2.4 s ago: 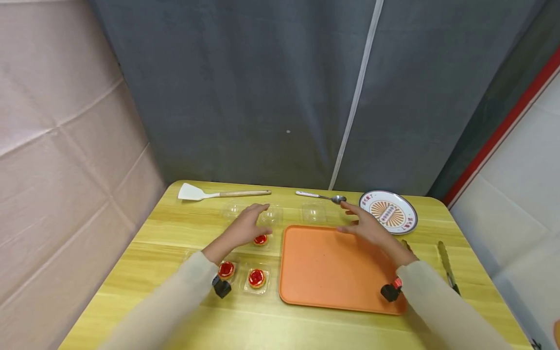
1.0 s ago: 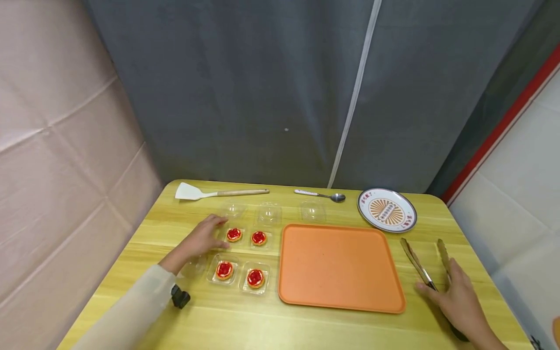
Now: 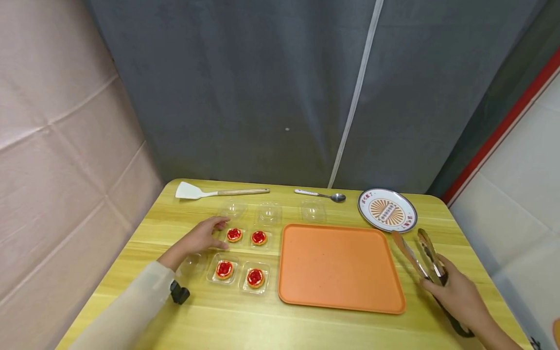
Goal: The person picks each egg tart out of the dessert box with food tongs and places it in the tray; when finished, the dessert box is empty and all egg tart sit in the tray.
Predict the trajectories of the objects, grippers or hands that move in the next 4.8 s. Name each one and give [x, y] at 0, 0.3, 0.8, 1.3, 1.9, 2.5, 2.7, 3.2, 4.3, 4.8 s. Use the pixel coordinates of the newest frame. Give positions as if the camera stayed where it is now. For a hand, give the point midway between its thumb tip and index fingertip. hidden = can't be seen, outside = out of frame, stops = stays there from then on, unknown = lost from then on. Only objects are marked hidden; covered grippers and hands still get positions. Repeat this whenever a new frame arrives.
metal food tongs with black handles: [432, 274] [409, 267] [357, 247] [305, 236] [268, 233] [260, 231] [257, 231] [257, 230] [280, 228] [307, 233]
egg tart with red topping: [234, 235] [234, 235] [234, 235] [234, 235] [234, 235] [234, 235] [234, 234] [232, 230] [250, 225] [277, 229]
right hand: [431, 267] [404, 260] [351, 243] [297, 235] [259, 233] [248, 234] [247, 235] [247, 233] [267, 231] [295, 236]

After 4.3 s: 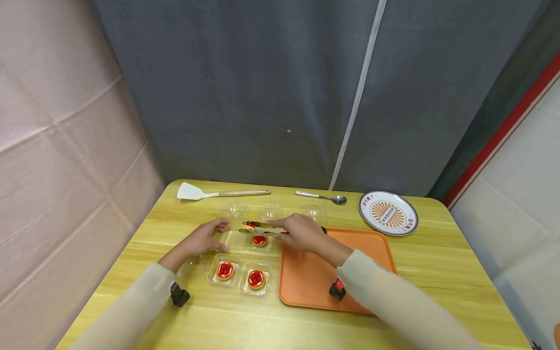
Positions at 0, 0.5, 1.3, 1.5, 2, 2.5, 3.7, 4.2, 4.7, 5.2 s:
metal food tongs with black handles: [281, 229] [308, 235] [333, 241] [333, 243] [333, 247] [326, 238] [289, 235] [288, 236] [292, 233] [306, 233]
egg tart with red topping: [251, 227] [278, 230] [301, 234] [300, 236] [304, 242] stops
egg tart with red topping: [260, 240] [260, 240] [260, 240] [260, 240] [260, 240] [260, 240] [260, 240] [260, 240] [261, 235] [275, 233]
right hand: [269, 233] [296, 237] [322, 243] [322, 245] [322, 249] [314, 242] [279, 238] [279, 238] [281, 237] [297, 236]

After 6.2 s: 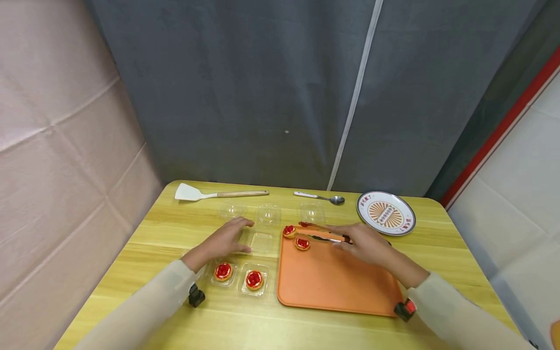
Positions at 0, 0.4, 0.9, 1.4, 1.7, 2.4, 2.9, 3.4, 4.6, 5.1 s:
metal food tongs with black handles: [339, 235] [340, 241] [326, 247] [290, 259] [268, 265] [256, 268] [253, 267] [252, 267] [266, 261] [284, 260]
egg tart with red topping: [223, 271] [223, 271] [223, 271] [223, 271] [223, 271] [223, 271] [224, 270] [223, 270] [231, 264] [248, 259]
right hand: [329, 239] [328, 244] [314, 251] [277, 263] [255, 268] [243, 272] [240, 271] [239, 269] [252, 265] [271, 264]

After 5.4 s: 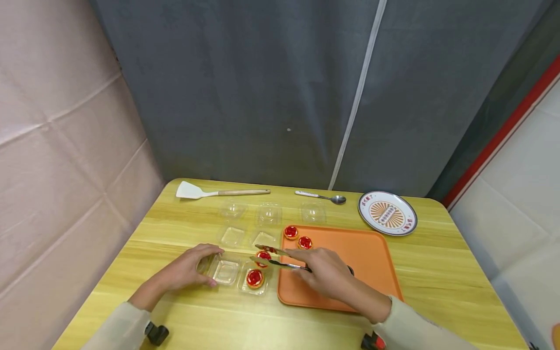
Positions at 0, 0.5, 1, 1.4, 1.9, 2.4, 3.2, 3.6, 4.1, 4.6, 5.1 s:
metal food tongs with black handles: [300, 262] [327, 268] [332, 270] [330, 271] [313, 275] [296, 281] [291, 278] [291, 279] [283, 279] [290, 278] [307, 273]
egg tart with red topping: [263, 258] [289, 263] [288, 268] stops
egg tart with red topping: [255, 279] [255, 279] [255, 279] [255, 279] [255, 279] [255, 279] [255, 279] [255, 279] [252, 280] [255, 278] [269, 269]
left hand: [220, 272] [219, 272] [219, 270] [220, 269] [233, 267] [249, 279] stops
right hand: [287, 265] [313, 270] [318, 273] [316, 274] [300, 279] [283, 285] [278, 280] [278, 282] [271, 282] [277, 282] [293, 278]

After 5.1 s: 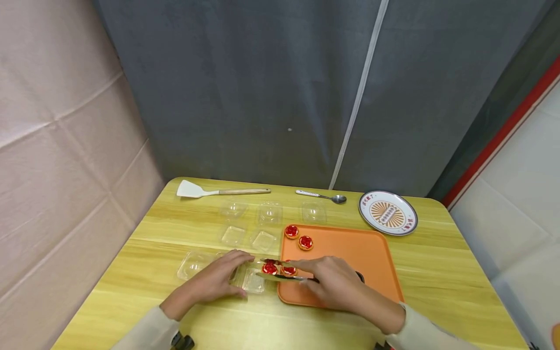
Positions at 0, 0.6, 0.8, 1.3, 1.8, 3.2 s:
metal food tongs with black handles: [307, 272] [345, 271] [351, 274] [352, 277] [353, 279] [438, 289]
egg tart with red topping: [270, 268] [305, 261] [313, 262] [314, 266] stops
right hand: [293, 277] [330, 274] [337, 275] [339, 278] [339, 279] [443, 281]

